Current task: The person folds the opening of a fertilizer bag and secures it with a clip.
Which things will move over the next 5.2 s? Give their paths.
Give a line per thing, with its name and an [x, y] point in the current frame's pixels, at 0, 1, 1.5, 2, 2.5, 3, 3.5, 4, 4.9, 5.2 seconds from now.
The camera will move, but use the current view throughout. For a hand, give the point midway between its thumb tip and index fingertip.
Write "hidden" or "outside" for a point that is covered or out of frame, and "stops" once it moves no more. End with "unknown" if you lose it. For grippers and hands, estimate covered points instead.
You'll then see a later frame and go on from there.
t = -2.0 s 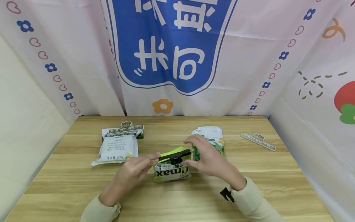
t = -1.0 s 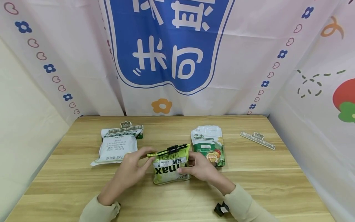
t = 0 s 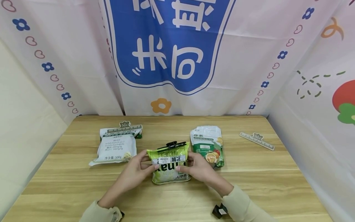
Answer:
yellow-green Umax bag with black clip: [170, 164] [168, 155] [167, 148] [166, 144] stops
left hand: [154, 159] [153, 148] [149, 145] [148, 136] [149, 135] [150, 135] [151, 136] [151, 137] [158, 126] [165, 123]
right hand: [177, 167] [171, 155] [170, 148] [166, 143] [166, 141] [167, 141] [167, 141] [167, 141] [179, 136] [188, 133]

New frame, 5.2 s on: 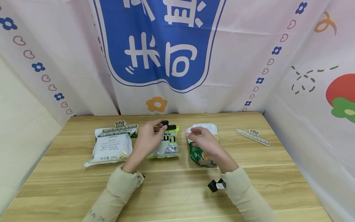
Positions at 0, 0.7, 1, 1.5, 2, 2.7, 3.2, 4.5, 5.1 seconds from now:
green and white fertilizer bag with fruit picture: [203, 145] [203, 145] [203, 145] [204, 145] [204, 145] [205, 144] [205, 141] [188, 150] [181, 163]
left hand: [160, 122] [178, 129] [181, 131] [188, 133] [189, 138] [190, 141] [192, 135] [169, 145] [165, 157]
right hand: [183, 132] [209, 129] [213, 134] [211, 137] [210, 140] [209, 142] [210, 138] [193, 146] [186, 159]

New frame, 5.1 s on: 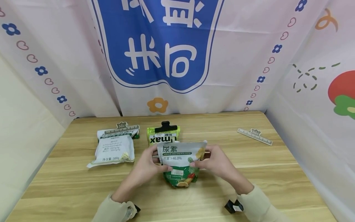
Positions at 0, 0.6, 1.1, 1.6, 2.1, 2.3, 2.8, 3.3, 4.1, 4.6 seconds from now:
green and white fertilizer bag with fruit picture: [181, 163] [178, 168] [178, 168] [177, 162] [177, 164] [177, 163] [177, 165] [177, 168] [177, 171] [177, 171]
left hand: [166, 158] [161, 166] [163, 157] [162, 155] [162, 153] [160, 147] [163, 157] [163, 159] [160, 161] [160, 162]
right hand: [187, 159] [182, 162] [185, 155] [185, 151] [183, 151] [181, 154] [182, 156] [183, 157] [185, 159] [186, 159]

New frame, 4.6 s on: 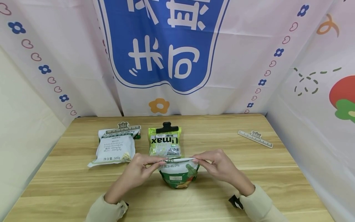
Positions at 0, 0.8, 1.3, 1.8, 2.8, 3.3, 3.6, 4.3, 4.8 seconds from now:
left hand: [161, 162] [161, 163] [162, 163] [162, 164] [161, 167] [161, 167] [161, 167] [160, 169] [159, 170]
right hand: [188, 160] [188, 157] [201, 151] [215, 141] [243, 130] [246, 131] [247, 132] [247, 134] [247, 135]

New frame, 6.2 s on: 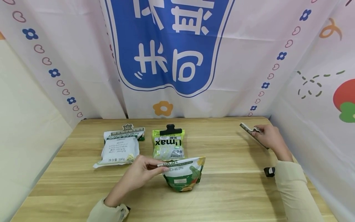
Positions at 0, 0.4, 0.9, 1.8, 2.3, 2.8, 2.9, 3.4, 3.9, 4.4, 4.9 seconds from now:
white piano-key pattern clip: [255, 134] [250, 128] [243, 125] [229, 131] [214, 151] [205, 157] [204, 158] [195, 161] [189, 164] [186, 165] [184, 167]
right hand: [247, 130] [247, 130] [239, 125] [224, 132] [211, 151] [205, 159] [204, 160] [197, 162] [194, 164] [191, 167] [188, 167]

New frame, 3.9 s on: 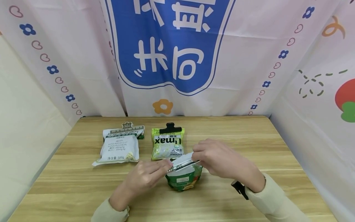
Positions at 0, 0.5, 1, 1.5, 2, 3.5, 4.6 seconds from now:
green and white fertilizer bag with fruit picture: [184, 174] [183, 175] [182, 176] [182, 176] [182, 176] [183, 175] [189, 167]
white piano-key pattern clip: [189, 163] [186, 164] [184, 166] [183, 166] [189, 162] [187, 159] [192, 148]
left hand: [166, 168] [165, 168] [162, 168] [163, 167] [163, 167] [165, 166] [171, 152]
right hand: [194, 163] [191, 166] [188, 167] [182, 168] [189, 162] [186, 170] [194, 166]

